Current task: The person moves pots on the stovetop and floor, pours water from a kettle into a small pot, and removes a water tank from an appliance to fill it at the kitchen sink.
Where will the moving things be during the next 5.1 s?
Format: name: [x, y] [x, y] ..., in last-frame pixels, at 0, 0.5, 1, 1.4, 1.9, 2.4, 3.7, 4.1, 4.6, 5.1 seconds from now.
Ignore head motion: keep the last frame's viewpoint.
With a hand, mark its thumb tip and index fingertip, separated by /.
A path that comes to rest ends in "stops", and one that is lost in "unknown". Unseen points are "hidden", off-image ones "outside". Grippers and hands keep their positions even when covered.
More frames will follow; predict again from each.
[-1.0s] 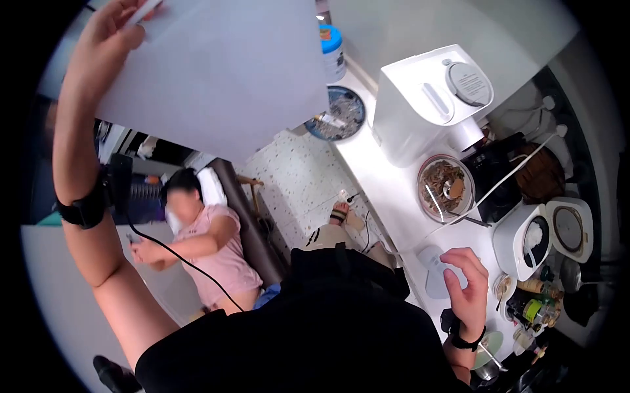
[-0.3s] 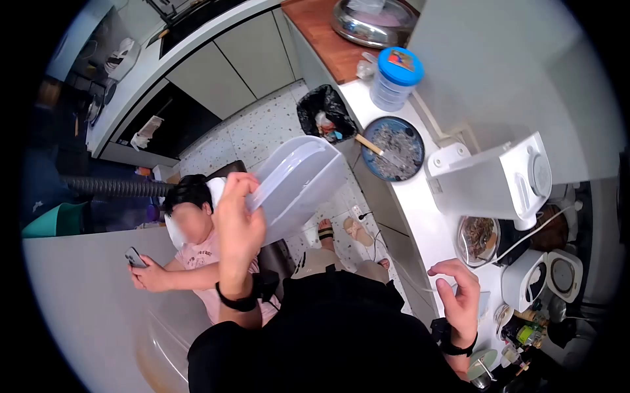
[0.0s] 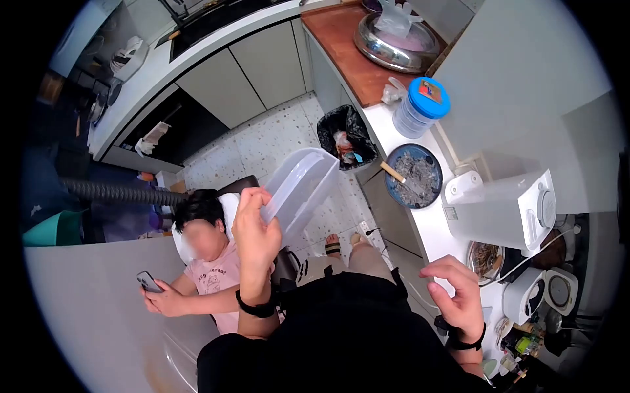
translucent plastic water tank: [298, 194] [270, 138] [251, 82] [241, 36] [177, 20] [195, 5] [194, 23] stops
left hand: [266, 217]/[269, 204] [243, 125]/[243, 115] [229, 57]/[231, 50] [212, 19]/[216, 13] [157, 3]/[157, 1] outside [177, 8]/[177, 8] [189, 4]/[190, 4] [166, 1]/[167, 1] [208, 5]/[218, 2]
right hand: [432, 283]/[428, 271] [437, 145]/[432, 137] [404, 63]/[403, 61] [300, 8]/[306, 10] outside outside [192, 11]/[198, 10] [189, 8]/[195, 10] outside/[208, 0] [226, 11]/[235, 12]

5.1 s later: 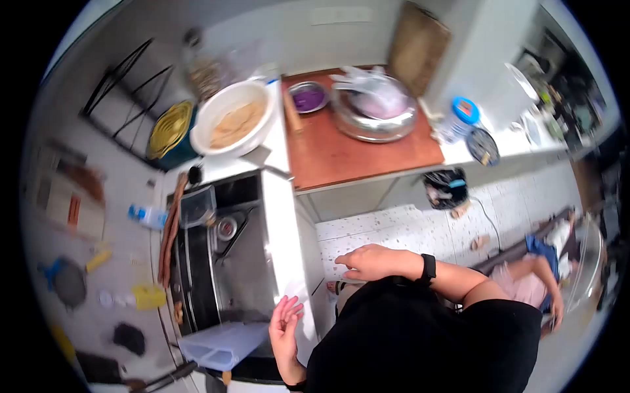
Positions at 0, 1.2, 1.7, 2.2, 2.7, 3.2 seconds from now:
left hand: [296, 312]/[285, 294] [514, 176]/[514, 177] [555, 176]/[554, 178] [574, 176]/[574, 179] [584, 155]/[584, 158] [590, 159]/[589, 161]
right hand: [347, 273]/[342, 262] [535, 190]/[533, 189] [572, 192]/[570, 191] [583, 190]/[582, 191] [593, 168]/[592, 168] [597, 165]/[595, 166]

